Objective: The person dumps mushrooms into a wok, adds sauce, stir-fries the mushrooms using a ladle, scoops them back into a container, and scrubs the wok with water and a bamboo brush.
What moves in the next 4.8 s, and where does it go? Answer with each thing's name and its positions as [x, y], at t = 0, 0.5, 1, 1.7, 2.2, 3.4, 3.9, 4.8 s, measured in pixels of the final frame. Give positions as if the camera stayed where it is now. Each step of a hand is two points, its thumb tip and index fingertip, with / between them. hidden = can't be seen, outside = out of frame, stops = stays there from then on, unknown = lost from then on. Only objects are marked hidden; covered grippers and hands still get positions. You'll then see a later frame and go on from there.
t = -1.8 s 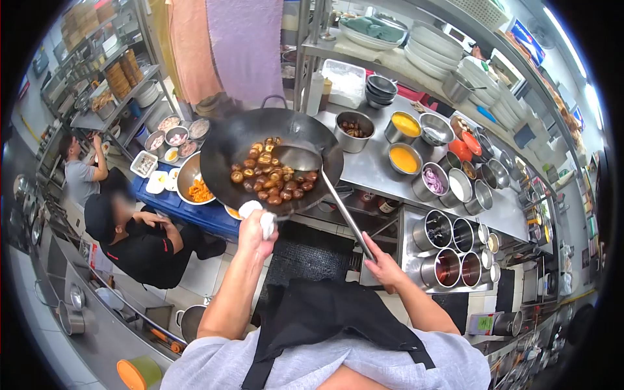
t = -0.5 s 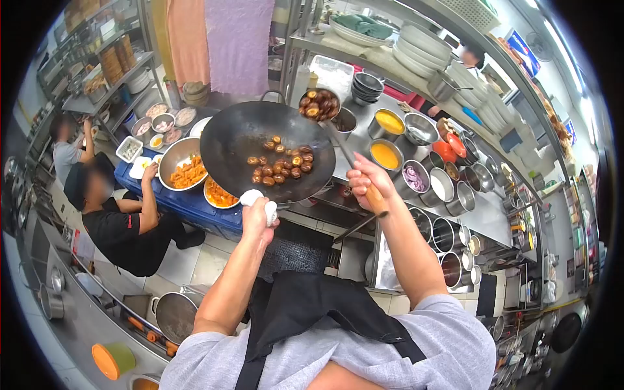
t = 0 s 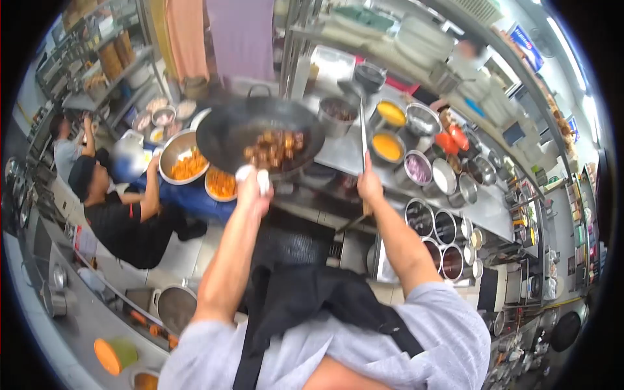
black wok: [260, 137] [260, 132] [267, 156] [258, 152] [257, 140] [272, 138] [331, 121] [351, 298]
long steel ladle with wooden handle: [363, 132] [318, 150] [308, 164] [359, 132] [325, 140] [372, 127] [374, 177] [267, 256]
folded white cloth: [253, 177] [272, 208] [265, 201] [253, 200] [240, 180] [260, 195] [287, 161] [349, 214]
batch of brown mushrooms: [274, 149] [263, 104] [287, 139] [338, 111] [338, 111] [338, 111] hidden hidden
left hand: [257, 192]/[258, 193] [277, 203]/[268, 198] [270, 194]/[271, 196] [258, 192]/[259, 194] [243, 171]/[244, 172] [265, 188]/[264, 189] [293, 159]/[294, 161] [348, 223]/[346, 219]
right hand: [361, 176]/[370, 153] [320, 188]/[328, 155] [325, 173]/[322, 173] [363, 164]/[368, 140] [339, 200]/[342, 168] [369, 160]/[377, 138] [367, 249]/[372, 236] [249, 191]/[249, 203]

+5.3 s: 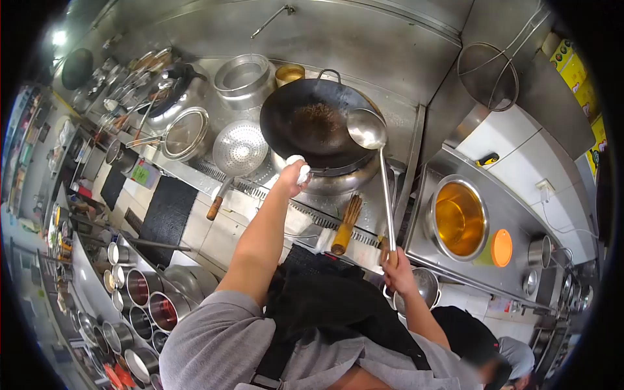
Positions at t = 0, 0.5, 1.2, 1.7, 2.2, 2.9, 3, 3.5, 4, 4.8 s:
long steel ladle with wooden handle: [384, 178] [351, 160] [338, 137] [259, 69] [231, 75] [330, 108] [337, 128] [311, 162] [295, 72] [234, 67]
folded white cloth: [298, 168] [232, 238] [213, 280] [217, 272] [211, 289] [188, 239] [185, 243] [175, 237] [183, 261] [187, 274]
left hand: [305, 163]/[306, 166] [236, 226]/[243, 238] [222, 277]/[218, 284] [222, 267]/[223, 273] [216, 286]/[217, 287] [191, 238]/[198, 237] [188, 241]/[195, 240] [179, 237]/[186, 237] [188, 258]/[189, 260] [192, 273]/[194, 276]
right hand: [384, 265]/[387, 254] [328, 235]/[333, 222] [309, 206]/[315, 196] [260, 98]/[265, 85] [230, 70]/[228, 73] [319, 109]/[324, 114] [325, 136]/[331, 142] [292, 188]/[299, 183] [280, 110]/[295, 88] [233, 63]/[233, 67]

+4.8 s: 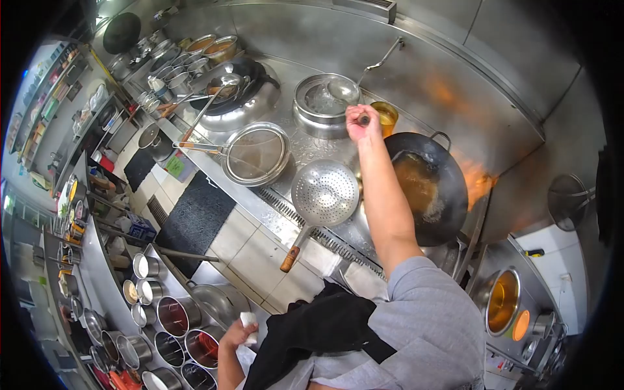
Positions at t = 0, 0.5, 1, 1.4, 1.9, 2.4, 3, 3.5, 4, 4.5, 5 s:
long steel ladle with wooden handle: [352, 103] [440, 181] [467, 278] [428, 299] stops
folded white cloth: [249, 325] [262, 315] [270, 307] [358, 261] [375, 221] [373, 213] [371, 203] stops
bamboo wok brush: [413, 295] [413, 295] [413, 295] [413, 295] [417, 297] [415, 226] [430, 197] [431, 205] [433, 227] [421, 159] [447, 183]
left hand: [256, 326]/[255, 326] [269, 317]/[269, 316] [280, 313]/[280, 302] [362, 248]/[363, 250] [388, 224]/[382, 222] [382, 216]/[368, 206] [378, 207]/[362, 199] [378, 208]/[362, 197] [376, 208]/[361, 195] [375, 202]/[361, 193] [376, 201]/[362, 195]
right hand: [360, 103]/[359, 108] [448, 188]/[447, 188] [427, 338]/[450, 326] [401, 348]/[417, 333] [416, 311]/[426, 298] [429, 231]/[430, 220] [434, 188]/[437, 186] [440, 212]/[444, 208] [442, 237]/[446, 227] [415, 175]/[424, 170] [450, 188]/[453, 180]

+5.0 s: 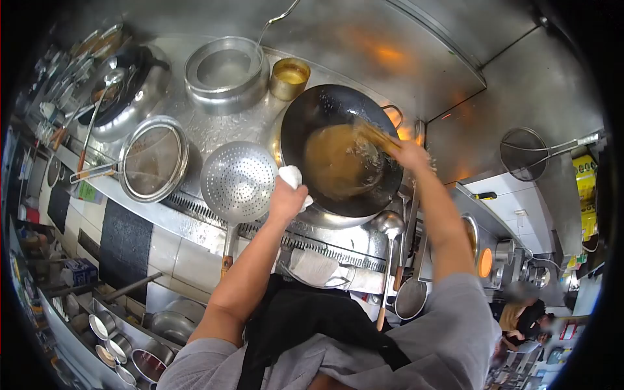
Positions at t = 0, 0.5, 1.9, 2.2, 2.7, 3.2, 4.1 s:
black wok: [341, 150] [334, 159] [377, 189] [345, 159] [348, 155] stops
folded white cloth: [293, 182] [281, 196] [308, 265] [286, 201] [333, 216] [326, 212] [322, 211]
bamboo wok brush: [381, 141] [395, 235] [403, 239] [465, 205] [388, 120] [459, 121] [312, 145]
left hand: [302, 185]/[284, 179] [295, 206]/[290, 189] [314, 271]/[309, 250] [295, 213]/[291, 196] [346, 219]/[343, 216] [337, 211]/[335, 211] [331, 211]/[328, 210]
right hand: [388, 149]/[389, 138] [410, 248]/[406, 233] [411, 245]/[402, 242] [471, 224]/[464, 218] [377, 125]/[383, 121] [442, 137]/[451, 139] [317, 161]/[324, 148]

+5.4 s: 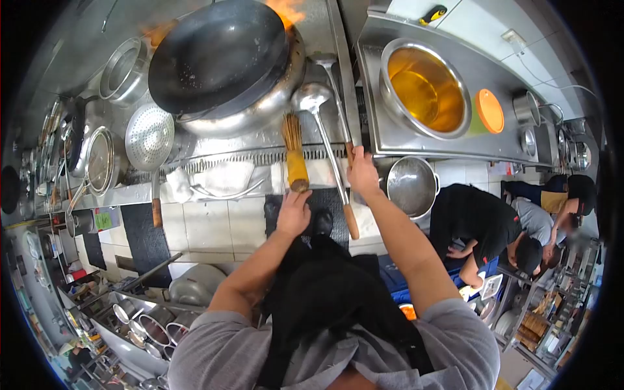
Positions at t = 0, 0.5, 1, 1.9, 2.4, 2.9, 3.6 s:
metal wok spatula with wooden handle: [339, 107] [335, 69] [324, 78] hidden hidden hidden hidden
left hand: [306, 206]/[309, 195] [312, 207]/[302, 187] [314, 217]/[318, 205] unknown
right hand: [351, 168]/[358, 152] [337, 127]/[341, 118] [333, 134]/[336, 124] [412, 182]/[412, 161] [378, 182]/[384, 174] unknown

